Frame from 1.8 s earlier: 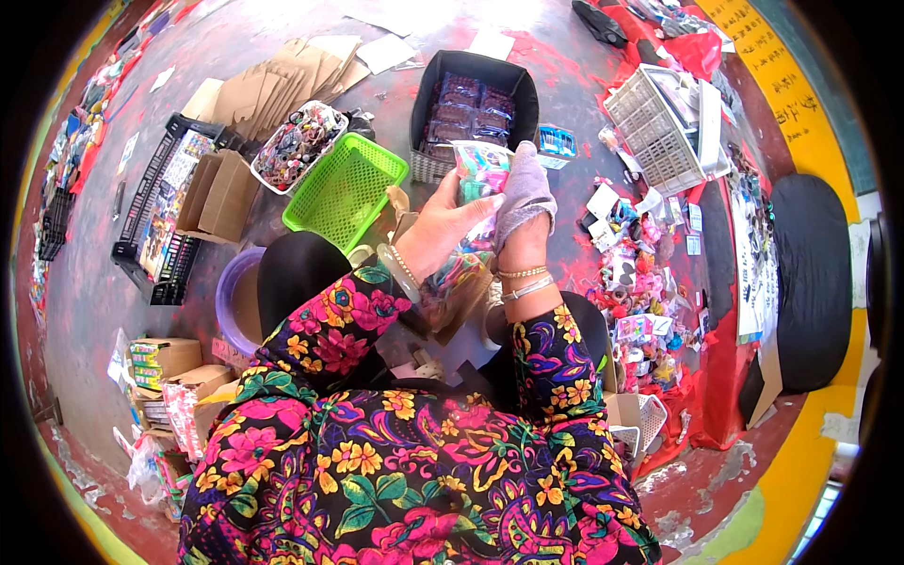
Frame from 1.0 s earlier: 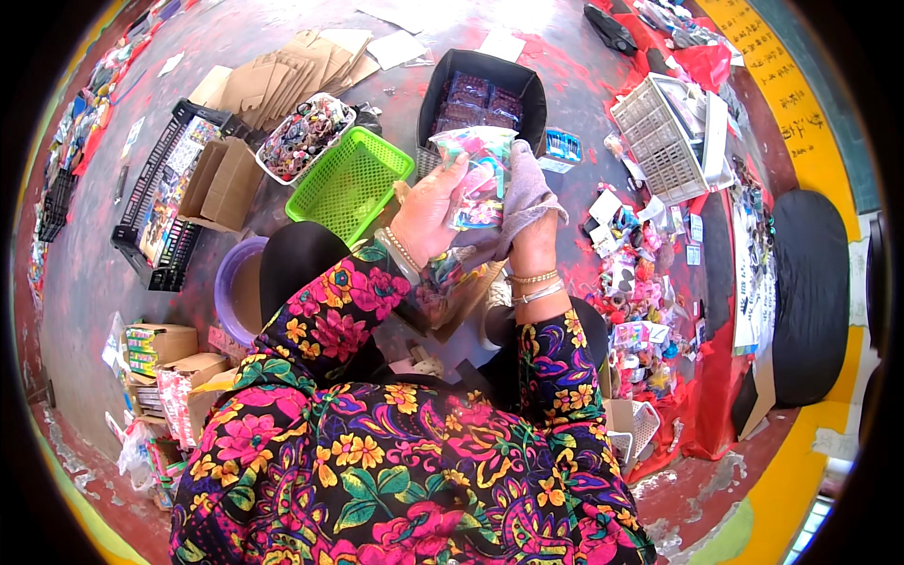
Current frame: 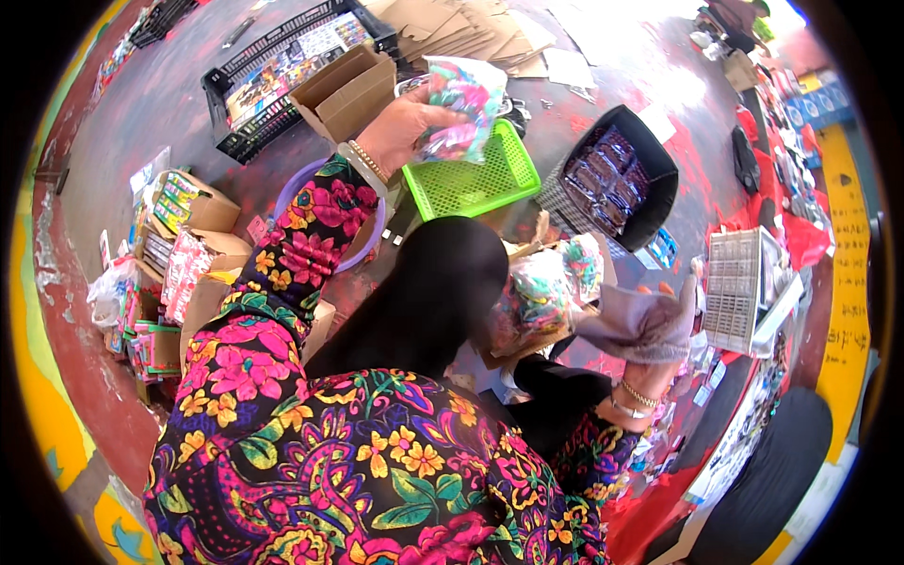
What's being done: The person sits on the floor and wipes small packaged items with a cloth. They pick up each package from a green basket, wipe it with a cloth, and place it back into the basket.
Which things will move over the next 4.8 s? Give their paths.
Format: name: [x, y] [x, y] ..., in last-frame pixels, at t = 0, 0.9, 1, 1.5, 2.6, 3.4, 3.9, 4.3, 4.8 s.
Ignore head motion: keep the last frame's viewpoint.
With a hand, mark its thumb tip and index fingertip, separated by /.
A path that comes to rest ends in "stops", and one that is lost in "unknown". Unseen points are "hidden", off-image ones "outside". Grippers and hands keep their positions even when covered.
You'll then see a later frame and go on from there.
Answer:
lavender wiping cloth: [638, 322] [627, 341] [627, 350] [623, 354] [623, 364] [652, 367] [667, 332] [673, 310] [662, 314]
clear bag of pink and teal items: [460, 110] [429, 193] [434, 190] [456, 227] [455, 235] [432, 237] hidden hidden hidden
clear bag of blue, yellow and pink items: [540, 280] [540, 280] [540, 280] [540, 280] [540, 280] [540, 280] [540, 280] [540, 280] [603, 293]
left hand: [464, 120]/[473, 102] [431, 199]/[423, 194] [436, 200]/[429, 194] [449, 237]/[449, 224] [444, 266]/[451, 222] [418, 259]/[429, 221] [493, 163]/[493, 154] [528, 294]/[565, 290] [542, 294]/[570, 273]
right hand: [693, 289]/[666, 288] [665, 297]/[645, 301] [660, 301]/[642, 304] [650, 307]/[636, 311] [622, 320]/[633, 320] [672, 339]/[696, 312] [728, 347]/[721, 329] [724, 318]/[717, 295] [719, 330]/[708, 301]

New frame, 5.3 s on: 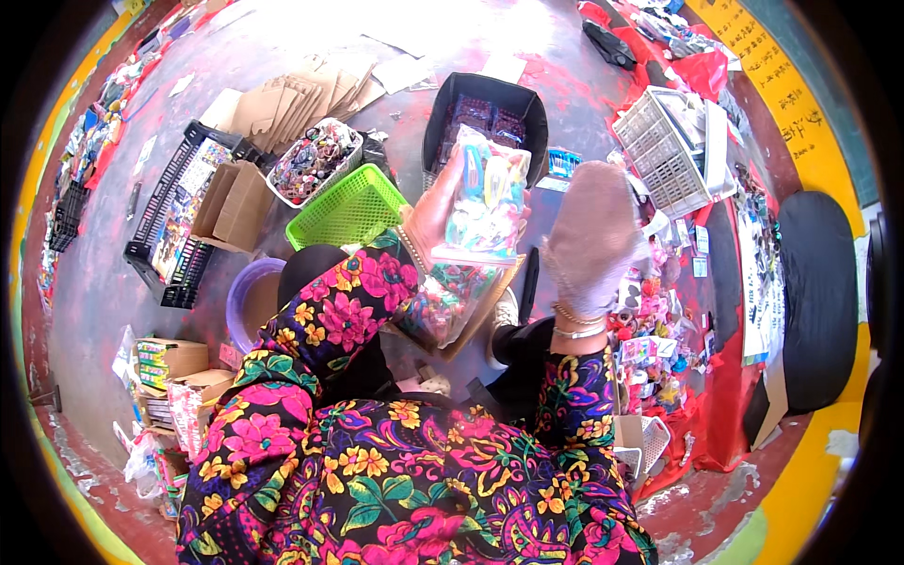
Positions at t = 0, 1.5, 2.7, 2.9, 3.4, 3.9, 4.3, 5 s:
lavender wiping cloth: [593, 237] [562, 231] [583, 222] [496, 227] [563, 212] [519, 210] [545, 229] [582, 200]
clear bag of blue, yellow and pink items: [487, 198] [512, 266] [527, 230] [508, 209] [474, 171] [484, 158] [544, 170] [544, 232]
left hand: [465, 152]/[517, 169] [529, 217]/[547, 231] [515, 217]/[526, 202] [488, 209]/[508, 193] [455, 146]/[470, 142] [473, 151]/[470, 129] [494, 169]/[501, 144] [530, 269]/[532, 209]
right hand: [571, 208]/[588, 168] [544, 203]/[543, 185] [578, 186]/[556, 186] [523, 201]/[541, 179] [618, 210]/[584, 189] [561, 183]/[536, 161] [600, 192]/[576, 170] [578, 194]/[572, 201]

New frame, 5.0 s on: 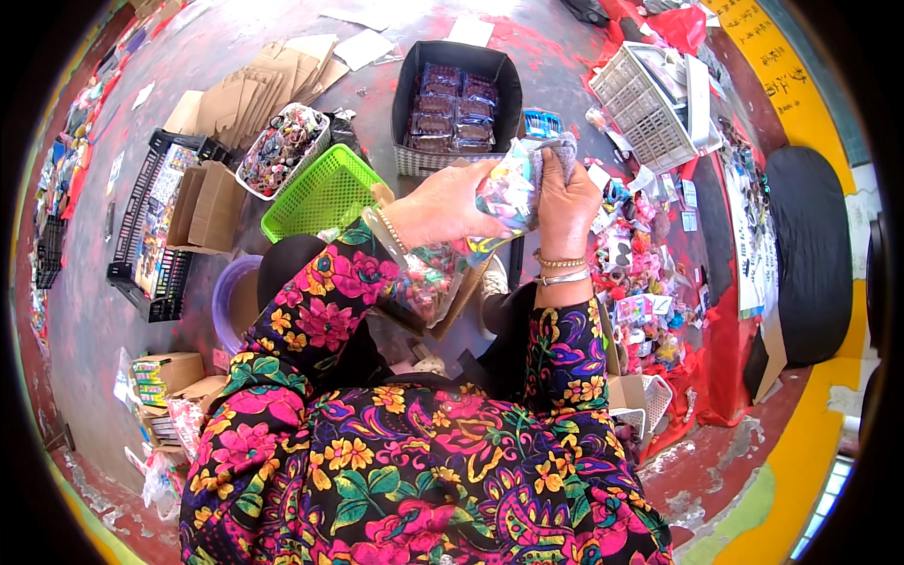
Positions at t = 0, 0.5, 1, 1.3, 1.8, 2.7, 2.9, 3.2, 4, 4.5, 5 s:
lavender wiping cloth: [554, 155] [542, 189] [559, 170] [559, 177] [571, 190] [497, 166] [510, 161] [532, 166] [557, 165] [476, 162] [552, 167]
clear bag of blue, yellow and pink items: [508, 192] [478, 168] [496, 181] [503, 178] [490, 185] [469, 208] [469, 207] [473, 212] [444, 150] [448, 185] [448, 155]
left hand: [505, 233]/[502, 170] [475, 198]/[477, 149] [503, 200]/[482, 145] [502, 189]/[487, 131] [466, 151]/[476, 137] [469, 151]/[505, 146] [484, 175]/[502, 150] [479, 195]/[499, 162] [419, 145]/[443, 118] [483, 231]/[497, 200] [428, 136]/[457, 127]
right hand: [549, 150]/[544, 158] [578, 159]/[549, 150] [543, 163]/[545, 153] [560, 159]/[555, 151] [621, 171]/[603, 156] [492, 177]/[490, 145] [511, 167]/[503, 137] [540, 155]/[513, 151] [617, 170]/[579, 142] [474, 168]/[473, 163] [614, 161]/[577, 135]

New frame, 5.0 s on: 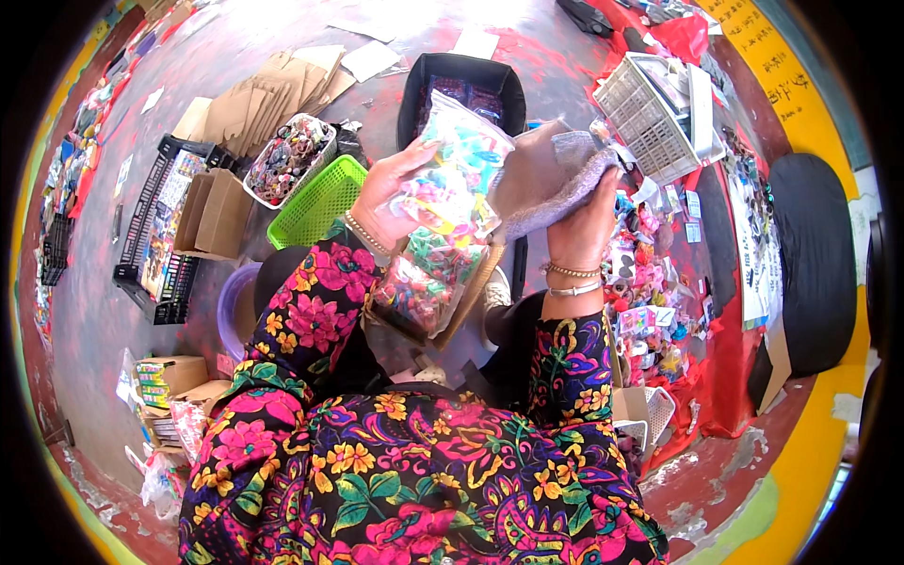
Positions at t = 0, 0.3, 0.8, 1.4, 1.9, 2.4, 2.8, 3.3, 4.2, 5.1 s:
lavender wiping cloth: [554, 178] [476, 167] [456, 181] [512, 203] [540, 183] [506, 217] [515, 244] [509, 255] [502, 280] [486, 283]
clear bag of blue, yellow and pink items: [452, 167] [442, 183] [442, 182] [465, 164] [458, 176] [216, 172] [281, 196] [353, 220] [352, 231] [350, 243]
left hand: [433, 148]/[461, 139] [438, 146]/[466, 140] [443, 159]/[465, 147] [442, 143]/[466, 144] [486, 181]/[500, 167] [285, 141]/[299, 124] [328, 212]/[323, 196] [370, 243]/[378, 223] [363, 259]/[368, 238] [354, 270]/[363, 254]
right hand: [615, 171]/[578, 146] [465, 189]/[468, 152] [450, 193]/[455, 156] [547, 161]/[501, 148] [549, 157]/[519, 164] [556, 172]/[531, 165] [556, 192]/[530, 191] [555, 201]/[527, 201] [544, 220]/[520, 220] [526, 219]/[499, 219]

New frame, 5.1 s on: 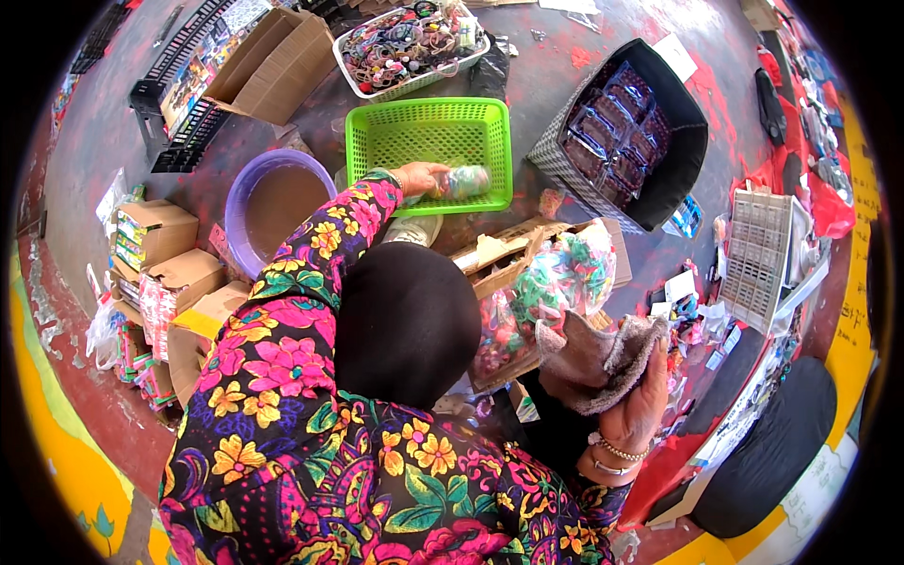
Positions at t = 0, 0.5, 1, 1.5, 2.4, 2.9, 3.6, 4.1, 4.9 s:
lavender wiping cloth: [599, 362] [599, 360] [641, 368] [641, 423] [690, 337] [690, 332] [649, 287] [653, 293] [650, 303]
clear bag of blue, yellow and pink items: [463, 182] [463, 188] [483, 190] stops
clear bag of teal, pink and purple items: [588, 266] [588, 266] [588, 266] [588, 266] [576, 205] [637, 232] [634, 288] [636, 281] [611, 299]
left hand: [431, 184]/[447, 171] [450, 191]/[457, 173] [444, 152]/[449, 147] [562, 139]/[570, 131] [578, 188]/[557, 168] [636, 198]/[642, 186] [659, 270]/[663, 246] [632, 291]/[652, 246] [609, 319]/[641, 285]
right hand: [665, 345]/[645, 318] [663, 346]/[642, 322] [713, 387]/[702, 341] [655, 406]/[690, 376] [692, 320]/[708, 315] [696, 305]/[702, 298] [652, 253]/[663, 234] [676, 255]/[664, 239] [643, 262]/[659, 238]

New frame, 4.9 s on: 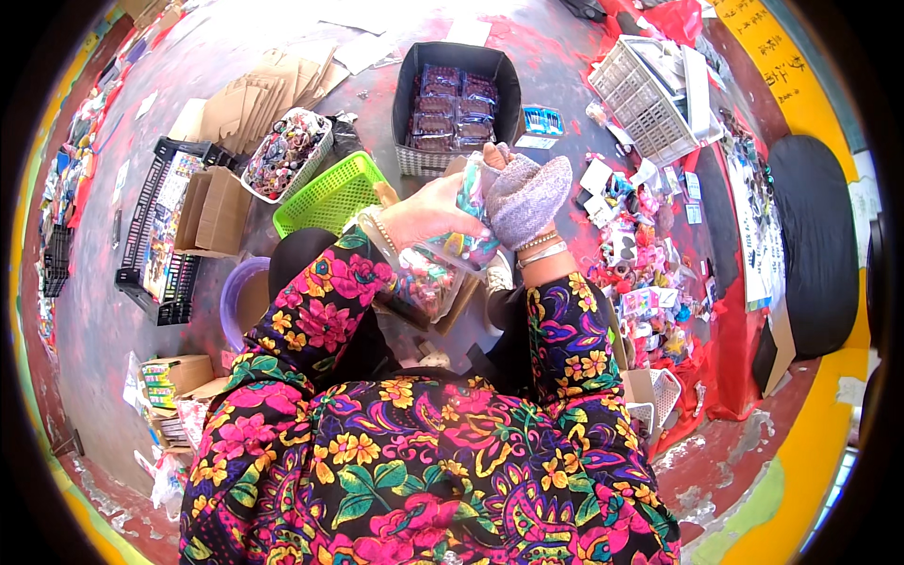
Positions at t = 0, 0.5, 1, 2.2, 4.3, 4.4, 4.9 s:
lavender wiping cloth: [527, 198] [529, 197] [524, 194] [547, 189] [562, 204] [549, 203] [552, 197]
clear bag of teal, pink and purple items: [470, 215] [466, 176] [465, 176] [466, 144] [482, 174] [481, 179] [487, 182]
left hand: [484, 232]/[499, 189] [478, 184]/[485, 149] [454, 148]/[471, 144] [425, 137]/[430, 116] [479, 180]/[487, 160] [478, 179]/[484, 163] [488, 196]/[490, 166]
right hand: [484, 172]/[481, 146] [477, 166]/[478, 148] [495, 165]/[500, 141] [563, 131]/[519, 129] [526, 159]/[521, 146] [509, 166]/[511, 145] [532, 148]/[526, 144]

